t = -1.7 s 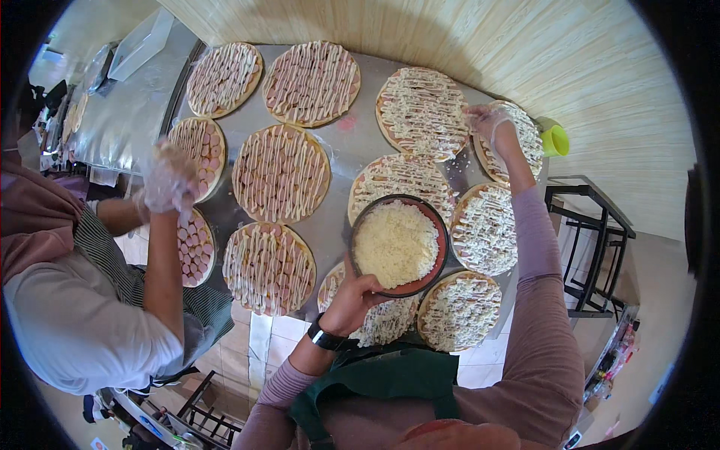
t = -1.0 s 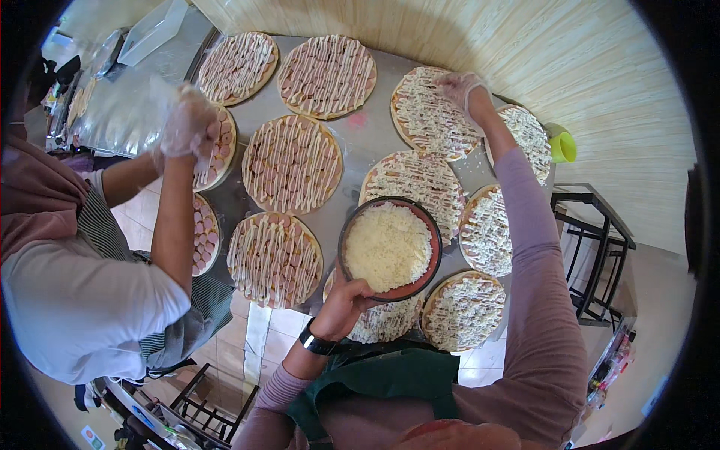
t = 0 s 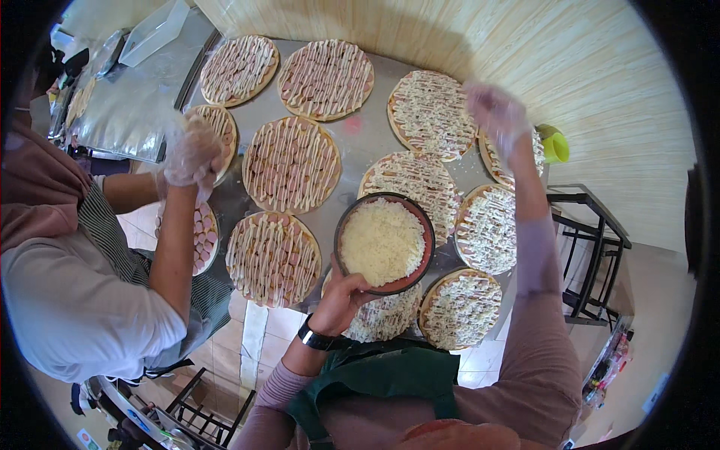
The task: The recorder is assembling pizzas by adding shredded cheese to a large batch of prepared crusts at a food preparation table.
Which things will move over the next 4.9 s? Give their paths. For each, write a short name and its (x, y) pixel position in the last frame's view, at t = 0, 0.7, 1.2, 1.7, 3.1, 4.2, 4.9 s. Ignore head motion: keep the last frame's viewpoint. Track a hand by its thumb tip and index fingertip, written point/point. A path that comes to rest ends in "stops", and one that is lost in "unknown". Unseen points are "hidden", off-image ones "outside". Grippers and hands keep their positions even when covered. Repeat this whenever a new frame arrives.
brown bowl of shredded cheese: (385, 243) (418, 242) (400, 244) (380, 252) (287, 337) (254, 335) (254, 335)
left hand: (363, 281)/(372, 269) (397, 279)/(392, 245) (380, 283)/(368, 247) (361, 295)/(355, 261) (275, 363)/(271, 324) (249, 362)/(258, 340) (250, 362)/(257, 339)
right hand: (463, 112)/(458, 101) (444, 190)/(440, 182) (434, 100)/(429, 95) (467, 84)/(468, 84) (292, 360)/(285, 344) (262, 234)/(254, 227) (269, 241)/(259, 235)

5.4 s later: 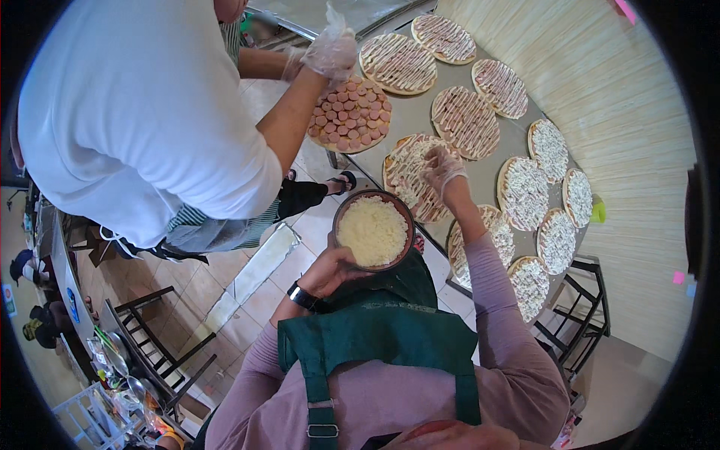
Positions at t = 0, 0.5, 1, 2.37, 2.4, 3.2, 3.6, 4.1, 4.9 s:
brown bowl of shredded cheese: (374, 231) (384, 237) (400, 254) (400, 242) (400, 244) (394, 243) (393, 241) (392, 241) (399, 241)
left hand: (354, 255)/(365, 241) (365, 262)/(364, 232) (381, 276)/(378, 244) (379, 266)/(379, 232) (380, 267)/(380, 234) (375, 264)/(372, 233) (371, 262)/(366, 234) (371, 263)/(366, 235) (379, 267)/(376, 232)
right hand: (428, 168)/(429, 158) (397, 249)/(390, 228) (415, 257)/(410, 247) (410, 259)/(409, 245) (410, 262)/(410, 247) (463, 197)/(460, 187) (469, 184)/(468, 176) (454, 164)/(453, 157) (406, 256)/(395, 238)

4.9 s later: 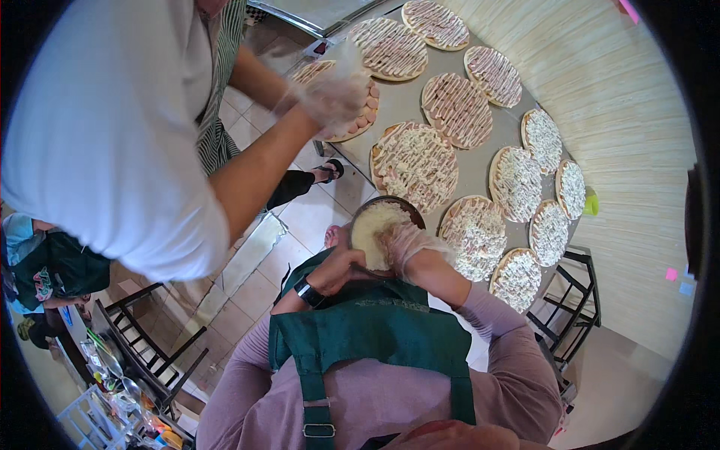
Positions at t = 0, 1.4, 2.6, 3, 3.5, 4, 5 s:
brown bowl of shredded cheese: (387, 234) (371, 229) (379, 239) (377, 231) (404, 196) (399, 179) (435, 190)
left hand: (366, 261)/(363, 224) (352, 255)/(345, 223) (357, 260)/(348, 228) (354, 253)/(353, 221) (385, 225)/(391, 210) (379, 200)/(387, 204) (408, 204)/(411, 169)
right hand: (394, 249)/(383, 230) (404, 163)/(401, 155) (448, 185)/(445, 177) (449, 146)/(449, 139) (417, 195)/(406, 179) (410, 218)/(395, 194) (439, 196)/(437, 183)

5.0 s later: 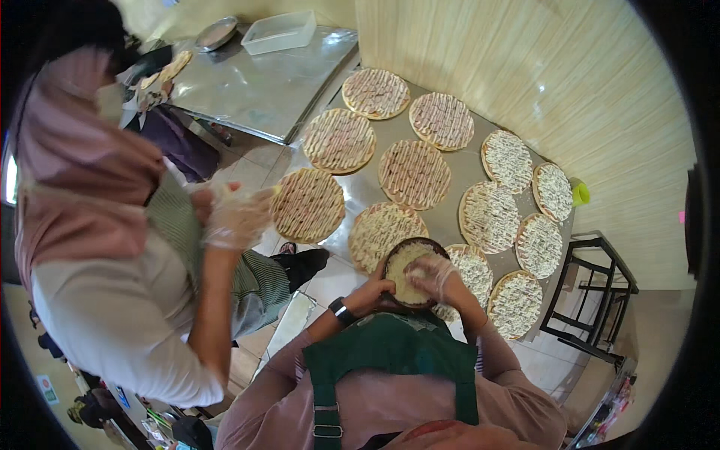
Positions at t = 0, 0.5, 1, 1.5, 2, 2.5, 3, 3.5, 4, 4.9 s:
brown bowl of shredded cheese: (414, 272) (413, 233) (394, 247) (393, 245) (385, 246) (379, 242) (392, 231) (399, 240) (394, 242) (414, 246)
left hand: (391, 292)/(391, 257) (393, 253)/(379, 229) (369, 265)/(367, 244) (367, 265)/(363, 241) (362, 266)/(363, 244) (357, 264)/(354, 240) (371, 254)/(364, 226) (376, 261)/(369, 232) (371, 264)/(364, 232) (391, 264)/(386, 232)
right hand: (411, 285)/(410, 271) (461, 180)/(457, 174) (446, 156)/(442, 148) (407, 166)/(405, 160) (421, 194)/(412, 187) (411, 159)/(406, 154) (391, 245)/(384, 227) (422, 187)/(420, 180) (431, 176)/(431, 171) (411, 268)/(406, 251)

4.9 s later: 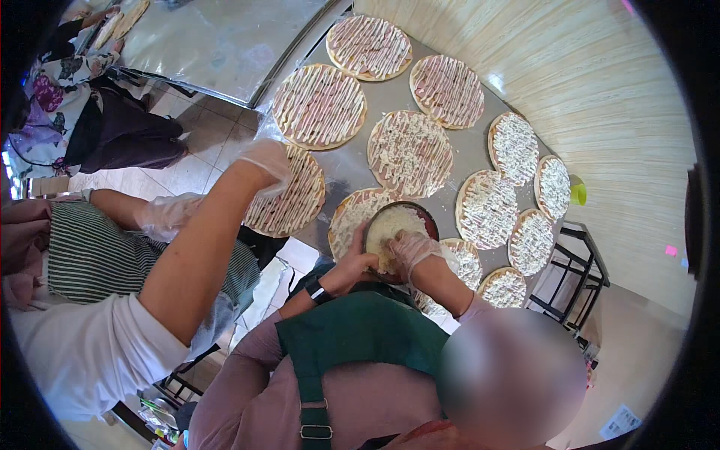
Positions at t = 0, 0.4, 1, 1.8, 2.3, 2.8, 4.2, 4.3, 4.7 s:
brown bowl of shredded cheese: (401, 241) (399, 242) (385, 237) (384, 238) (401, 239) (395, 241) (435, 225) (438, 219) (454, 172)
left hand: (376, 263)/(369, 221) (376, 263)/(363, 223) (361, 265)/(353, 226) (362, 265)/(355, 226) (378, 262)/(370, 223) (371, 266)/(361, 228) (412, 243)/(409, 202) (417, 233)/(406, 195) (437, 190)/(428, 160)
right hand: (395, 263)/(390, 243) (432, 201)/(429, 191) (458, 157)/(455, 149) (446, 142)/(447, 135) (400, 254)/(388, 239) (405, 167)/(399, 158) (417, 249)/(420, 219) (423, 246)/(420, 222) (473, 157)/(469, 151)

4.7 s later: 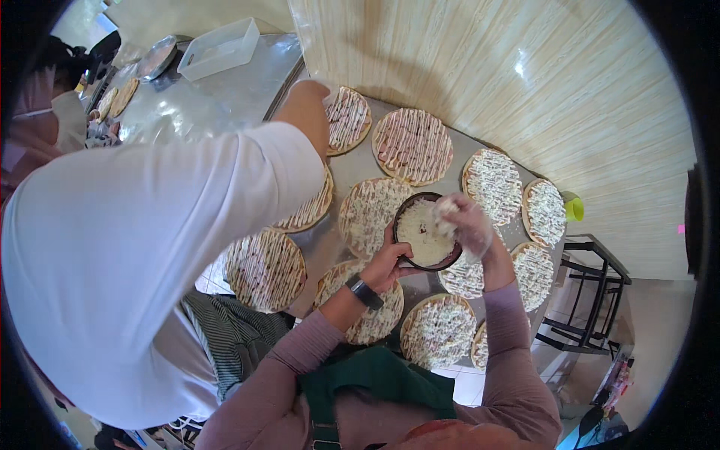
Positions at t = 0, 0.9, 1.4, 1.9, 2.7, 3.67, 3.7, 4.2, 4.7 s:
brown bowl of shredded cheese: (428, 232) (389, 265) (408, 267) (391, 276) (412, 257) (399, 246) (401, 247) (416, 255) (403, 258)
left hand: (410, 255)/(402, 223) (361, 290)/(368, 278) (347, 297)/(351, 283) (349, 297)/(355, 285) (393, 282)/(400, 272) (380, 274)/(380, 257) (382, 274)/(377, 252) (397, 281)/(387, 250) (382, 284)/(384, 262)
right hand: (442, 216)/(439, 209) (408, 125)/(405, 119) (403, 159)/(394, 152) (418, 125)/(416, 116) (427, 251)/(422, 242) (429, 191)/(426, 179) (422, 221)/(417, 205) (420, 275)/(411, 257) (448, 161)/(447, 154)

